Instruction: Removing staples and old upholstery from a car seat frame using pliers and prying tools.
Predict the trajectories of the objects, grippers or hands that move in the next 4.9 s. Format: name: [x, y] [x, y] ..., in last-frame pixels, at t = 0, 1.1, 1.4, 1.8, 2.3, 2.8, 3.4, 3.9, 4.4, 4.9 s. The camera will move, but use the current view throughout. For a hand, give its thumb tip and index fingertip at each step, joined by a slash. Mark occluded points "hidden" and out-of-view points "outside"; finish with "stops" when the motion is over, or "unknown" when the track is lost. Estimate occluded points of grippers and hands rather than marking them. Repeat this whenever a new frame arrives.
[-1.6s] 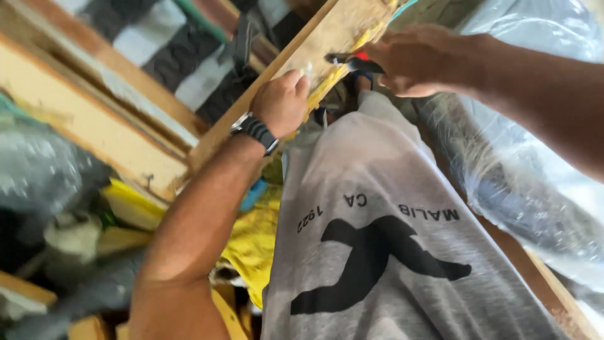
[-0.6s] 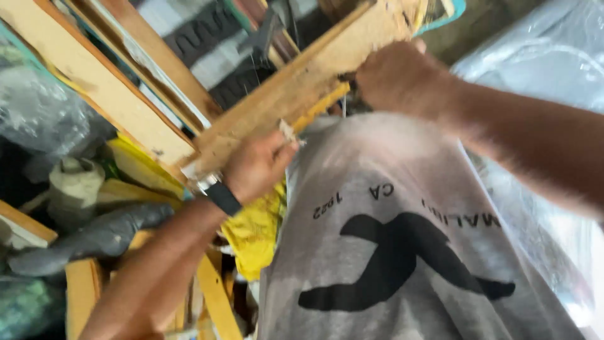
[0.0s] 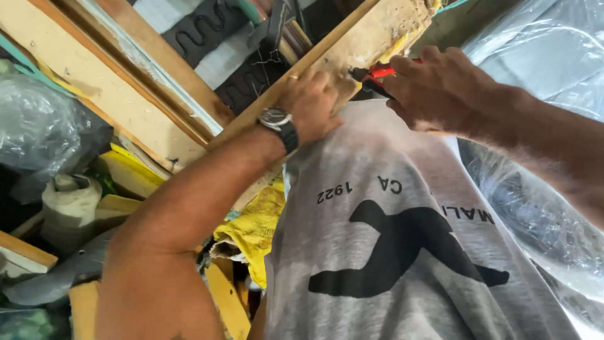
red and black pliers: [372, 76] [366, 60] [369, 61] [376, 63] [377, 74] [320, 163] [298, 167] [309, 156] [307, 160] [297, 156]
long torn cardboard strip: [330, 72] [321, 100] [318, 109] [254, 154] [296, 86] [316, 70] [319, 83] [299, 85] stops
left hand: [346, 120]/[330, 98] [335, 131]/[329, 125] [312, 125]/[304, 147] [230, 166]/[238, 193] [304, 151]/[299, 128] [309, 104]/[288, 111] [308, 118]/[302, 112] [249, 212]/[228, 142] [252, 208]/[247, 151] [252, 210]/[244, 157]
right hand: [389, 103]/[397, 79] [382, 77]/[393, 67] [385, 84]/[387, 65] [395, 70]/[397, 66] [396, 99]/[399, 69] [323, 199]/[343, 199] [291, 201]/[311, 197] [314, 180]/[321, 182] [316, 177]/[314, 188] [300, 184]/[306, 180]

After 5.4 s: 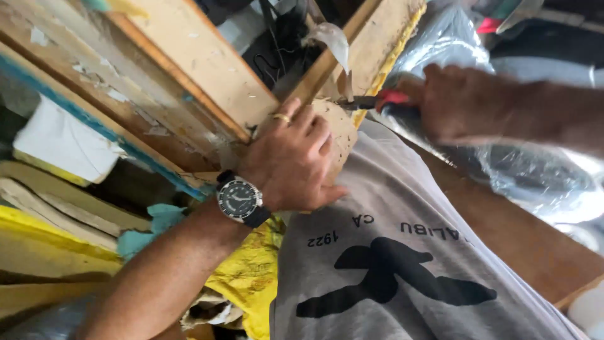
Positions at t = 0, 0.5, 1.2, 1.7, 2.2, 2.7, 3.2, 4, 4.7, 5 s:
red and black pliers: [382, 101] [361, 19] outside outside [384, 177] [400, 95] [390, 50] [349, 51] [344, 59] [378, 49]
long torn cardboard strip: [341, 55] [335, 53] outside outside [325, 170] [323, 96] [332, 79] stops
small brown cardboard scrap: hidden hidden hidden hidden hidden [317, 190] [307, 182] hidden hidden hidden
left hand: [354, 194]/[324, 137] [372, 178]/[330, 126] [330, 138]/[287, 93] [389, 130]/[376, 136] [295, 172]/[270, 174] [368, 146]/[351, 135] [321, 201]/[313, 201] [306, 147]/[271, 173] [310, 142]/[274, 168] [289, 138]/[260, 166]
right hand: [425, 107]/[406, 88] [425, 63]/[368, 22] outside outside [406, 157]/[363, 157] [427, 92]/[391, 78] [430, 33]/[399, 25] [370, 29]/[349, 33] [367, 40]/[344, 50] [404, 43]/[366, 45]

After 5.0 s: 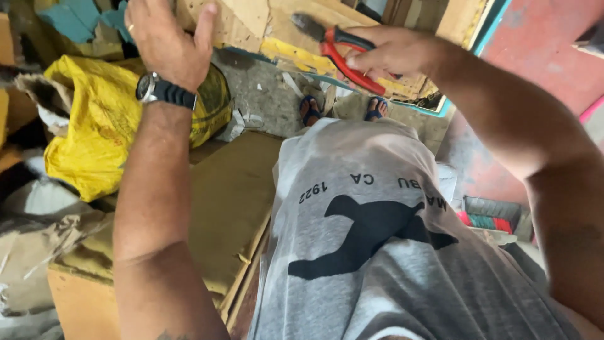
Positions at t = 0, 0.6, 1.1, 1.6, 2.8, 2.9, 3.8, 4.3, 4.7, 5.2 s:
red and black pliers: [335, 45] [383, 93] [333, 77] [390, 111] [380, 109] [369, 111] [372, 104] [372, 97] [387, 95] [382, 83]
left hand: outside [276, 87]/[304, 59] [285, 111]/[292, 84] [292, 86]/[310, 41] [302, 80]/[311, 38] [298, 78]/[306, 35] [285, 80]/[302, 38] [289, 82]/[302, 39] [296, 84]/[307, 42] [296, 113]/[311, 78]
right hand: [350, 58]/[335, 39] [380, 119]/[383, 97] [342, 109]/[346, 75] [376, 132]/[388, 130] [369, 128]/[370, 129] [361, 129]/[367, 129] [365, 126]/[374, 121] [372, 116]/[378, 110] [380, 114]/[373, 101] [372, 106]/[383, 106]

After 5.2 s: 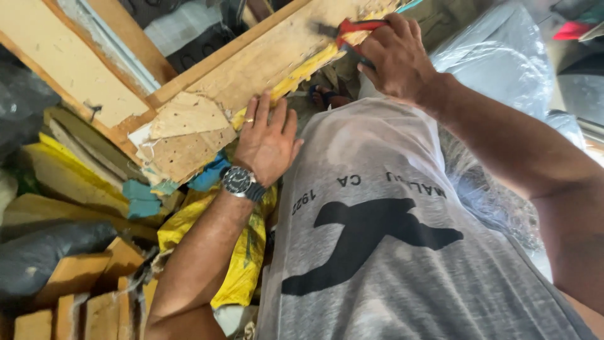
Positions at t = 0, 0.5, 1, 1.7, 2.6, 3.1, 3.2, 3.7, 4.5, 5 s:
red and black pliers: [347, 33] [391, 19] [379, 14] [395, 27] [387, 61] [404, 24] [415, 15] [412, 4] [429, 10] [412, 17]
left hand: [305, 135]/[288, 99] [311, 114]/[293, 75] [329, 105]/[302, 68] [331, 109]/[303, 70] [323, 85]/[321, 8] [341, 103]/[350, 54] [350, 94]/[363, 38] [341, 51]/outside [337, 55]/outside [335, 55]/outside
right hand: [358, 60]/[367, 49] [400, 54]/[402, 30] [410, 19]/[400, 13] [408, 39]/[412, 35] [383, 94]/[393, 67] [413, 51]/[420, 31] [414, 50]/[421, 26] [415, 37]/[428, 5] [438, 54]/[450, 4] [418, 58]/[435, 13]

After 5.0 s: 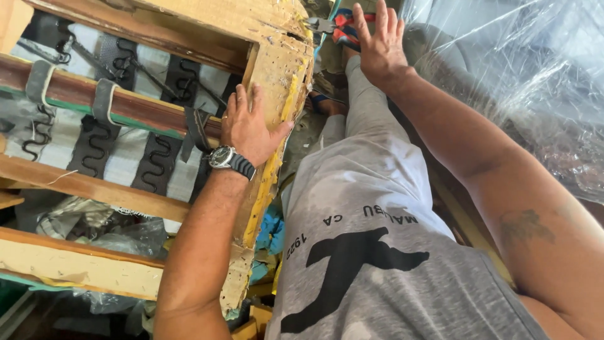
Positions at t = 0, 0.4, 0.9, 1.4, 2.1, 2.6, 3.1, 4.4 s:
red and black pliers: [340, 27] [329, 29] [331, 52] [343, 15] [418, 7] [561, 48] [410, 27] outside
left hand: [290, 124]/[257, 86] [291, 123]/[256, 84] [289, 122]/[255, 82] [289, 125]/[254, 86] [294, 48]/[299, 53] [326, 66]/[309, 36] [305, 66]/[290, 38] [284, 120]/[249, 102]
right hand: [372, 54]/[358, 8] [359, 52]/[341, 20] [337, 69]/[316, 66] [359, 41]/[329, 46] [427, 39]/[432, 35] [594, 19]/[560, 26] [413, 47]/[413, 36] [376, 4]/outside

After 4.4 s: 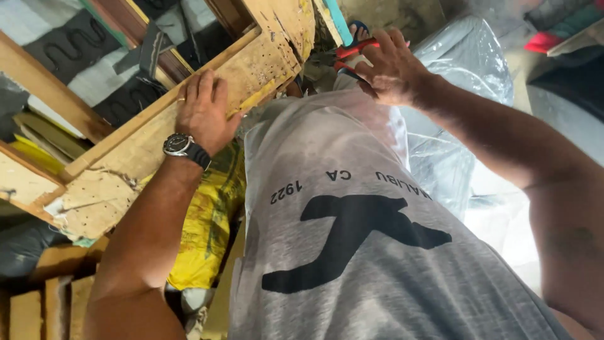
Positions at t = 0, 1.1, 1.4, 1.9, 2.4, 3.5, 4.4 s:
red and black pliers: [345, 58] [351, 55] [336, 74] [327, 73] [318, 99] [311, 91] [321, 78]
left hand: [242, 114]/[222, 81] [247, 105]/[228, 76] [240, 107]/[224, 81] [240, 103]/[226, 72] [238, 104]/[225, 72] [237, 102]/[223, 73] [239, 100]/[224, 71]
right hand: [360, 84]/[361, 67] [352, 74]/[355, 74] [336, 104]/[346, 89] [322, 99]/[340, 70] [316, 122]/[322, 110] [309, 117]/[317, 93] [339, 108]/[331, 70]

